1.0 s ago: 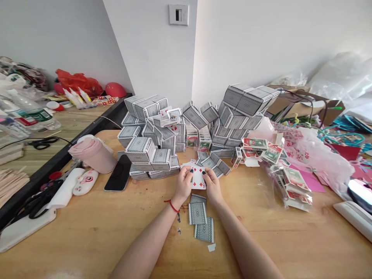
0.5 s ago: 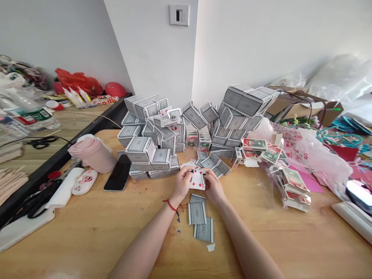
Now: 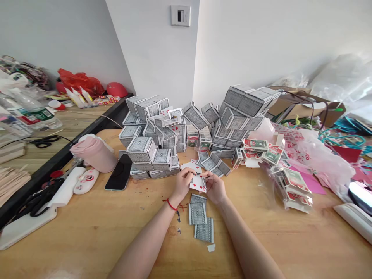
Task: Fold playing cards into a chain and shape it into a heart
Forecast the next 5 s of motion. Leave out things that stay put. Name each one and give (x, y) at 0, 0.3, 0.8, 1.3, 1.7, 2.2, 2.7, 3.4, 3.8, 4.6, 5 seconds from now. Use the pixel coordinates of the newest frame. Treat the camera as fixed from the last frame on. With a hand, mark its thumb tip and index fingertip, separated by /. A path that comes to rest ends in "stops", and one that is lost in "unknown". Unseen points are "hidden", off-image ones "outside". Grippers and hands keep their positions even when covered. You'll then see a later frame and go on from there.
red diamond playing card: (198, 183) (192, 188) (192, 177) (195, 177) (196, 177) (199, 170) (199, 171) (200, 173) (196, 173) (193, 176) (194, 177)
left hand: (192, 176)/(196, 177) (192, 178)/(195, 181) (183, 166)/(198, 168) (201, 177)/(198, 173) (197, 172)/(196, 171) (198, 174)/(200, 174) (199, 175)/(201, 168) (197, 175)/(198, 174) (194, 171)/(191, 176) (188, 172)/(190, 171) (189, 172)/(190, 169)
right hand: (205, 177)/(203, 176) (199, 182)/(196, 181) (199, 178)/(200, 179) (197, 180)/(199, 180) (194, 181)/(196, 182) (203, 174)/(202, 177) (200, 177)/(199, 178) (201, 175)/(202, 179) (199, 177)/(202, 179) (197, 176)/(196, 173) (198, 177)/(196, 170)

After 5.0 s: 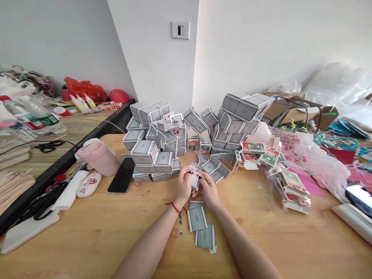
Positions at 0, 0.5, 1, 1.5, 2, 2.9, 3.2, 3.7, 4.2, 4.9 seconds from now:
left hand: (190, 174)/(191, 171) (190, 175)/(191, 176) (192, 174)/(192, 175) (193, 178)/(193, 179) (196, 176)/(195, 176) (194, 174)/(195, 178) (195, 173)/(199, 176) (190, 170)/(196, 173) (193, 174)/(195, 180) (193, 173)/(194, 181)
right hand: (199, 179)/(197, 172) (198, 179)/(197, 177) (198, 181)/(196, 178) (199, 182)/(193, 185) (198, 179)/(194, 182) (196, 181)/(191, 181) (198, 179)/(195, 183) (200, 177)/(196, 179) (203, 175)/(203, 183) (200, 177)/(199, 175)

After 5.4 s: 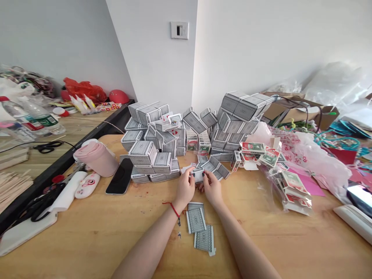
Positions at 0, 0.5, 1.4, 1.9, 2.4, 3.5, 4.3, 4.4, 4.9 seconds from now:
left hand: (193, 177)/(196, 169) (191, 173)/(191, 174) (198, 180)/(200, 178) (203, 185)/(198, 184) (201, 187)/(201, 188) (199, 189)/(199, 190) (196, 174)/(200, 182) (197, 176)/(199, 183) (203, 185)/(199, 178)
right hand: (203, 175)/(201, 172) (203, 176)/(199, 172) (212, 173)/(211, 172) (211, 174)/(215, 178) (210, 172)/(209, 173) (203, 176)/(203, 173) (202, 180)/(207, 170) (199, 183)/(205, 169) (207, 175)/(208, 168)

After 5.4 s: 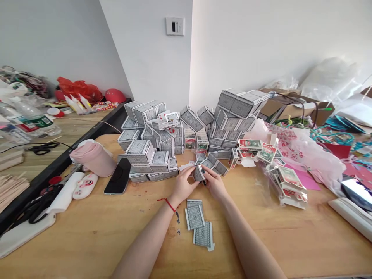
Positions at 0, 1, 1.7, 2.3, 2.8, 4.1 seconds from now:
left hand: (198, 181)/(197, 167) (196, 181)/(197, 168) (195, 181)/(197, 168) (198, 179)/(196, 166) (197, 177)/(197, 172) (188, 171)/(191, 179)
right hand: (204, 172)/(201, 166) (203, 173)/(199, 177) (200, 179)/(199, 169) (201, 173)/(200, 175) (202, 172)/(199, 179) (201, 174)/(201, 172)

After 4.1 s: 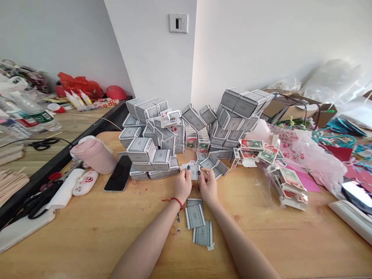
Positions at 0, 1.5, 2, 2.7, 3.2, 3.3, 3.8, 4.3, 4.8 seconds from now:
red diamond playing card: (194, 172) (208, 165) (208, 166) (205, 168) (205, 168) (205, 168) (205, 168) (205, 178) (219, 169)
chain of folded playing cards: (214, 164) (214, 164) (214, 164) (211, 169) (208, 175) (207, 177) (205, 179) (201, 183) (199, 193)
left hand: (189, 170)/(191, 178) (194, 177)/(196, 170) (200, 184)/(198, 173) (197, 181)/(201, 177) (196, 175)/(200, 172) (189, 170)/(195, 166) (190, 173)/(182, 159) (186, 172)/(180, 159) (188, 170)/(188, 165)
right hand: (201, 173)/(202, 172) (207, 173)/(207, 168) (205, 172)/(213, 163) (219, 167)/(222, 164) (222, 167)/(222, 171) (218, 168)/(218, 173) (228, 170)/(227, 172) (204, 186)/(204, 174) (217, 169)/(218, 168)

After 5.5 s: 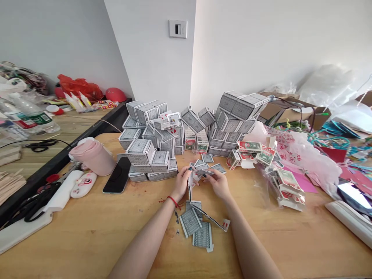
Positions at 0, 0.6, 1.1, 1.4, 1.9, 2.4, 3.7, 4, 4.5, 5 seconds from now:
left hand: (192, 170)/(195, 171) (192, 169)/(196, 172) (194, 170)/(199, 171) (195, 170)/(199, 171) (196, 171)/(198, 175) (196, 172)/(201, 173) (194, 178)/(201, 170) (196, 179)/(201, 170) (191, 173)/(194, 172) (191, 171)/(192, 177)
right hand: (206, 176)/(205, 172) (205, 177)/(202, 173) (206, 177)/(203, 175) (206, 177)/(204, 176) (207, 177)/(205, 177) (207, 177)/(204, 177) (200, 178)/(201, 176) (199, 179)/(201, 175) (205, 176)/(209, 167) (206, 174)/(209, 166)

